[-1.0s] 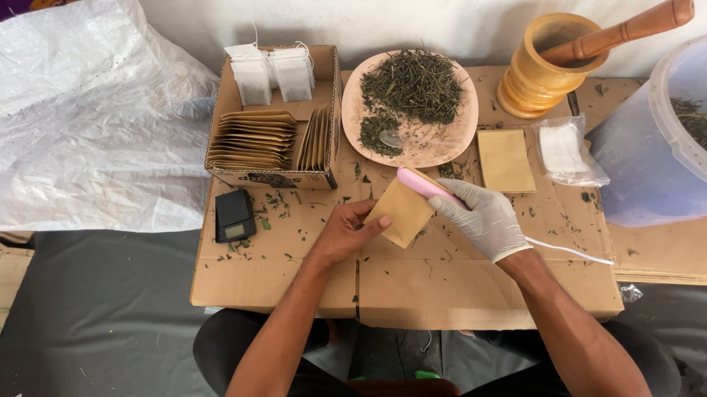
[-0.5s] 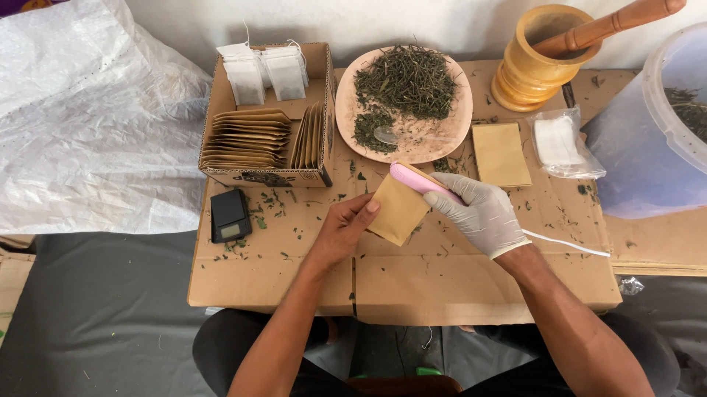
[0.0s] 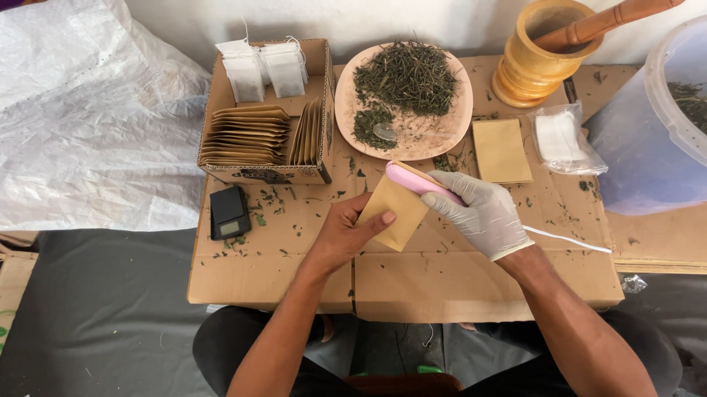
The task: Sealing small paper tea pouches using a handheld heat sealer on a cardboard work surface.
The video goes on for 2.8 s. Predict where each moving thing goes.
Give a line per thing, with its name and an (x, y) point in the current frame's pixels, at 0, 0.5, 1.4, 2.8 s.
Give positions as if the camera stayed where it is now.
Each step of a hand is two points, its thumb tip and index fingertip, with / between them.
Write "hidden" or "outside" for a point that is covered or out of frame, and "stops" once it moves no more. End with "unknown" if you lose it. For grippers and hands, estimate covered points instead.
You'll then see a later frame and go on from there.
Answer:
left hand: (395, 214)/(399, 203) (396, 215)/(399, 208) (394, 216)/(395, 212) (390, 213)/(395, 216)

